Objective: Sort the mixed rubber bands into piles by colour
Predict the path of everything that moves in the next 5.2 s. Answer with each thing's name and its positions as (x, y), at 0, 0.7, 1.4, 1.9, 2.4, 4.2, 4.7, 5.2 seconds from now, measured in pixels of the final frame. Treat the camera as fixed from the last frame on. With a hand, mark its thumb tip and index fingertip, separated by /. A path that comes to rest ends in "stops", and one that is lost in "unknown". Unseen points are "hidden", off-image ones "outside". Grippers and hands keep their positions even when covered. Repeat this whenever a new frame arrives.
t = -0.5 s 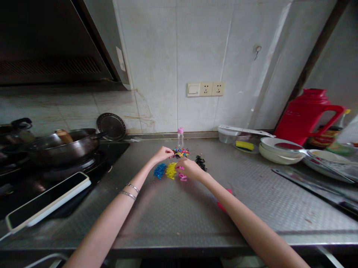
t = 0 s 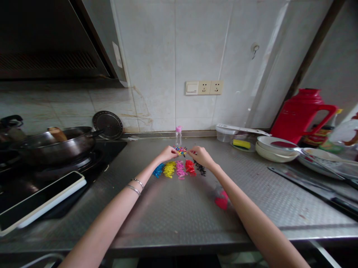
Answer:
small red rubber band: (178, 153) (184, 154) (193, 157) hidden hidden hidden hidden hidden
left hand: (178, 155)/(179, 157) (184, 157)/(185, 157) (193, 157)/(195, 157) (168, 149)/(169, 151) (162, 151)/(163, 152) stops
right hand: (188, 153)/(187, 154) (200, 151)/(201, 154) (202, 151)/(202, 153) (201, 152)/(201, 154) (198, 153)/(198, 154) (177, 159)/(175, 160) (184, 159)/(181, 159) (179, 162)/(176, 164)

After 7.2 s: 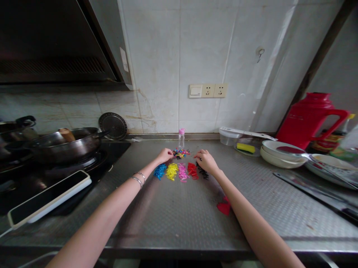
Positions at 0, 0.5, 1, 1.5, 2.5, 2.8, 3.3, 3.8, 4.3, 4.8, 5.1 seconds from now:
small black rubber band: (173, 155) (183, 154) (196, 157) hidden hidden hidden hidden hidden hidden hidden hidden
small pink rubber band: hidden hidden hidden hidden (183, 158) (184, 158) (179, 166) hidden hidden hidden hidden
left hand: (173, 156)/(174, 157) (183, 155)/(184, 157) (196, 159)/(197, 159) (162, 150)/(164, 152) (162, 151)/(163, 153) (162, 151)/(163, 154) (162, 152)/(164, 154) (165, 154)/(167, 155) (172, 157)/(173, 158) stops
right hand: (198, 158)/(194, 158) (202, 156)/(198, 156) (207, 153)/(204, 153) (203, 155)/(200, 156) (185, 157)/(185, 158) (185, 156)/(185, 156) (178, 165)/(175, 164) (193, 155)/(190, 154) stops

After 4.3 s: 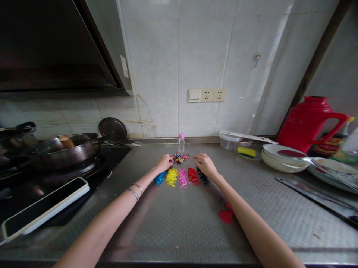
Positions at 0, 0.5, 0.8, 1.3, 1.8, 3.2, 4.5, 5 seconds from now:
small red rubber band: hidden (174, 161) (174, 160) (190, 169) hidden hidden hidden hidden
left hand: (172, 162)/(173, 163) (173, 162)/(174, 164) (173, 160)/(174, 161) (189, 169)/(191, 169) (169, 159)/(168, 160) (167, 159)/(166, 161) stops

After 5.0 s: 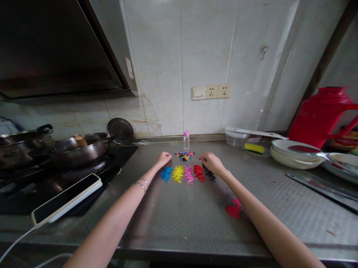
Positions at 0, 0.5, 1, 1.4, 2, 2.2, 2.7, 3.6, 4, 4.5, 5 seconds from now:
small black rubber band: hidden (181, 159) (185, 157) (207, 162) hidden hidden hidden hidden hidden hidden hidden
small blue rubber band: hidden hidden hidden hidden hidden hidden hidden (191, 158) (188, 156) (168, 166) hidden
left hand: (172, 157)/(172, 159) (181, 160)/(181, 161) (186, 158)/(186, 159) (206, 162)/(206, 161) (166, 153)/(167, 155) stops
right hand: (204, 161)/(200, 160) (209, 159)/(207, 159) (212, 158)/(209, 158) (217, 156)/(214, 157) (213, 158)/(210, 158) (206, 159)/(203, 159) (189, 160)/(188, 159) (191, 158)/(191, 159) (190, 157)/(190, 158) (171, 167)/(169, 168) (207, 159)/(205, 160)

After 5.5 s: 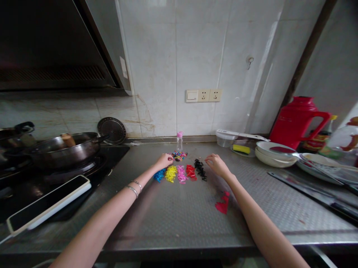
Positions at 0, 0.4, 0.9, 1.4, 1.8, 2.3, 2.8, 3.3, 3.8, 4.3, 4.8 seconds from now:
small black rubber band: hidden (177, 160) (178, 158) (199, 160) hidden hidden hidden hidden hidden hidden hidden
small black rubber band: hidden hidden hidden hidden hidden hidden hidden (180, 159) (182, 157) (198, 161) hidden
left hand: (172, 161)/(174, 161) (176, 161)/(177, 162) (178, 158)/(179, 159) (198, 159)/(199, 160) (170, 152)/(170, 156) (149, 154)/(151, 157) (148, 154)/(150, 158) (148, 155)/(151, 158) (148, 155)/(151, 159) (149, 156)/(151, 159) (156, 156)/(157, 158)
right hand: (207, 161)/(205, 162) (210, 161)/(208, 161) (211, 161)/(209, 160) (212, 161)/(209, 161) (211, 161)/(208, 161) (202, 161)/(199, 161) (185, 159)/(183, 158) (181, 160)/(180, 160) (181, 159)/(181, 159) (200, 160)/(199, 161) (201, 162)/(200, 161)

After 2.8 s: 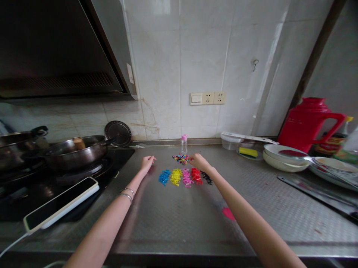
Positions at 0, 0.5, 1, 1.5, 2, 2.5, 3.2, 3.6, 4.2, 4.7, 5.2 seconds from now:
small black rubber band: hidden (185, 162) (187, 160) (204, 164) hidden hidden hidden hidden hidden hidden hidden
left hand: (154, 157)/(156, 160) (154, 158)/(156, 161) (154, 158)/(156, 161) (155, 159)/(156, 162) (162, 159)/(162, 160) (182, 162)/(184, 161) (182, 162)/(184, 163) (183, 162)/(182, 163) (179, 162)/(179, 163) (165, 158)/(165, 161) (165, 157)/(165, 161)
right hand: (190, 161)/(188, 161) (186, 163)/(185, 163) (187, 162)/(186, 162) (206, 163)/(205, 164) (207, 165)/(206, 164) (206, 165)/(205, 165) (206, 164)/(205, 165) (206, 165)/(205, 165) (208, 165)/(206, 165) (207, 165)/(206, 165) (193, 163)/(193, 163)

